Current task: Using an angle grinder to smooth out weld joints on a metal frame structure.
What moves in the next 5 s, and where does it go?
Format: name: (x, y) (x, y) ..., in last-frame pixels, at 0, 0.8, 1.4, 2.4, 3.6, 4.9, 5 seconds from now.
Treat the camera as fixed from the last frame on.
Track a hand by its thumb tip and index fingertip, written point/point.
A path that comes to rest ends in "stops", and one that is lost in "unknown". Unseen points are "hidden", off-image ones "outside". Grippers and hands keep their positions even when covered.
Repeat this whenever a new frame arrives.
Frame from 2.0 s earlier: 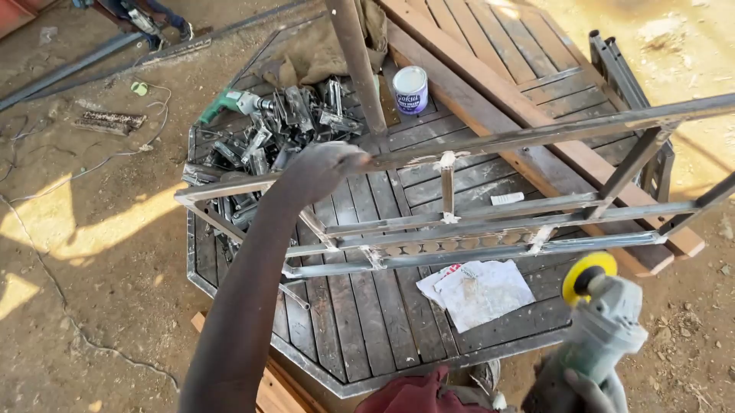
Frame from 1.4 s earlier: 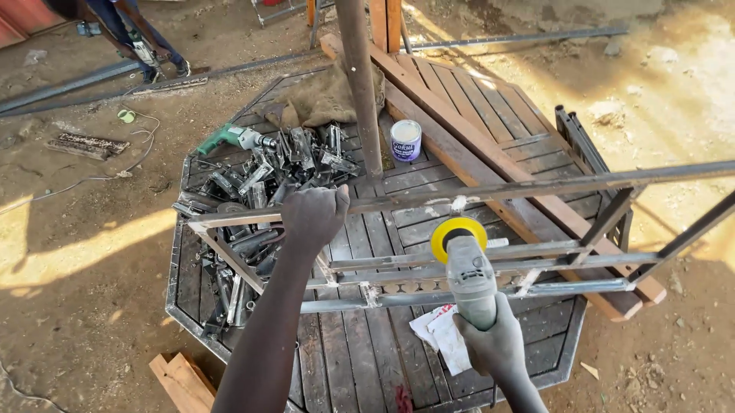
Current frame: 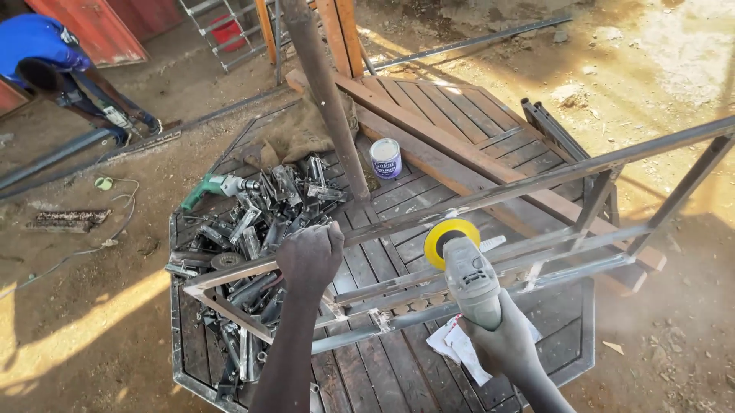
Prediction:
angle grinder with yellow disc: (471, 279) (477, 281) (592, 277) (606, 290) (651, 278) outside outside
welded metal frame: (465, 252) (469, 261) (500, 262) (573, 251) (477, 279) (558, 253) (559, 256)
left hand: (334, 223)/(330, 249) (333, 229)/(329, 247) (346, 257)/(343, 260) (543, 204)/(517, 234) (590, 196)/(552, 220) (598, 178)/(569, 198) (595, 179)/(570, 202)
right hand: (461, 322)/(478, 309) (464, 323)/(475, 292) (568, 289)/(566, 284) (588, 304)/(577, 294) (619, 299)/(613, 294) (725, 251)/(730, 229) (732, 249)/(734, 225)

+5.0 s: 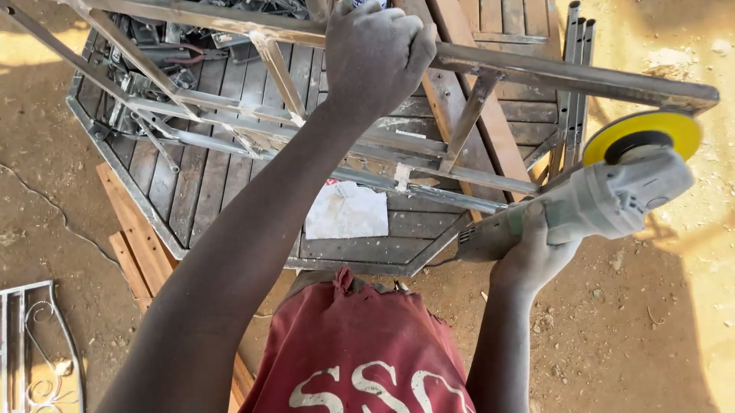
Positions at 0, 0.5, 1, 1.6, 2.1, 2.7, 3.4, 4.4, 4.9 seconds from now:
angle grinder with yellow disc: (583, 203) (609, 204) (590, 232) (631, 230) (626, 256) outside outside outside outside
welded metal frame: (345, 109) (365, 112) (349, 112) (342, 111) (331, 104) (313, 128) (330, 131) (323, 120) (303, 124)
left hand: (425, 25)/(403, 59) (432, 25)/(406, 57) (422, 30)/(399, 62) (429, 21)/(418, 45) (427, 22)/(411, 55) (537, 146)/(470, 128) (523, 164)/(469, 140) (519, 160)/(469, 139) (522, 158)/(465, 140)
right hand: (537, 208)/(577, 197) (555, 214)/(577, 206) (573, 239)/(558, 227) (632, 244)/(576, 243) (637, 258)/(603, 243) outside outside outside outside

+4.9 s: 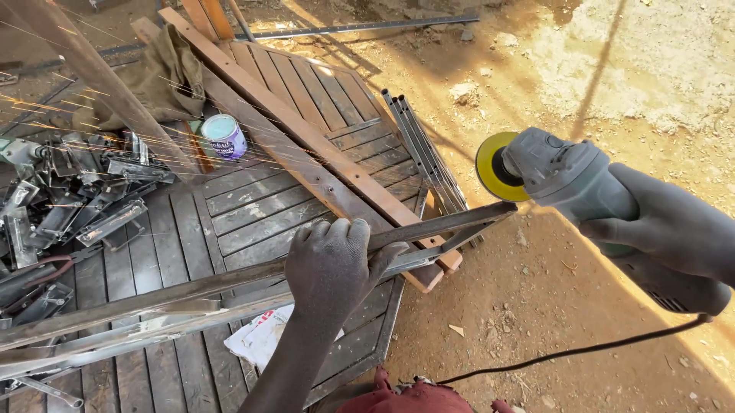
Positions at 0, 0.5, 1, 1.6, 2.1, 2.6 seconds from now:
angle grinder with yellow disc: (595, 206) (593, 205) (607, 271) (607, 300) (615, 307) (617, 316)
welded metal frame: (218, 304) (210, 309) (209, 311) (228, 314) (222, 325) (220, 321)
left hand: (401, 242)/(357, 246) (404, 245)/(357, 249) (405, 247)/(358, 249) (409, 255)/(362, 262) (415, 269)/(367, 267) (411, 256)/(365, 257)
right hand: (585, 229)/(580, 200) (581, 227)/(601, 213) (599, 280)/(587, 262) (617, 298)/(585, 282) (620, 307)/(597, 306) (622, 316)/(603, 318)

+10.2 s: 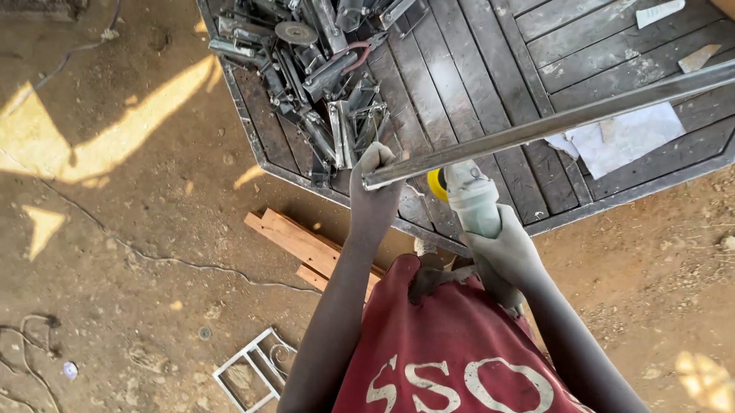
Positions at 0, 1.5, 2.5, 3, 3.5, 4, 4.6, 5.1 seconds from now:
angle grinder with yellow disc: (480, 218) (423, 184) (427, 174) (417, 189) (487, 224) (486, 202) (441, 181) (441, 188)
welded metal frame: (620, 106) (523, 82) (519, 84) (513, 84) (549, 73) (607, 89) (583, 89) (595, 87)
left hand: (409, 155)/(387, 176) (389, 150)/(371, 149) (390, 137)/(376, 133) (351, 128)/(369, 107) (358, 106)/(380, 90) (522, 95)/(506, 76) (527, 48)/(498, 46) (527, 47)/(492, 50)
right hand: (461, 236)/(484, 214) (407, 206)/(438, 191) (412, 203)/(444, 184) (406, 211)/(438, 197) (465, 207)/(489, 210) (479, 201)/(476, 196) (437, 181)/(439, 172) (433, 187)/(441, 180)

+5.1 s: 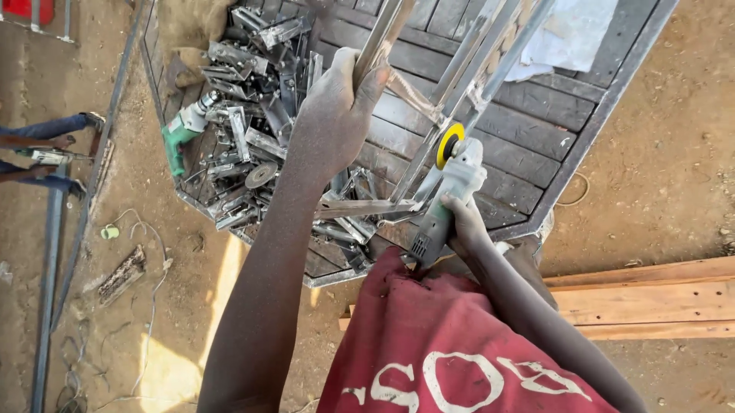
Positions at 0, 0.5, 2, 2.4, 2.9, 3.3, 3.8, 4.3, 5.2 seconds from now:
angle grinder with yellow disc: (451, 193) (446, 191) (456, 143) (434, 149) (388, 229) (385, 225) (371, 233) (367, 236) (411, 219)
welded metal frame: (471, 40) (474, 49) outside (474, 2) outside outside (467, 17) (459, 32) (480, 11)
left hand: (386, 67)/(370, 86) (386, 72)/(377, 81) (316, 119)/(359, 116) (288, 214)/(344, 196) (320, 215)/(358, 197) (316, 217)/(354, 200) (302, 216)/(334, 206) (298, 211)/(326, 207) (314, 218)/(351, 195)
right hand: (444, 197)/(447, 186) (434, 203)/(442, 186) (426, 181)/(450, 145) (411, 196)/(435, 163) (402, 262)/(406, 209) (399, 260)/(401, 209) (391, 269)/(387, 213) (385, 270)/(379, 215) (410, 234)/(397, 204)

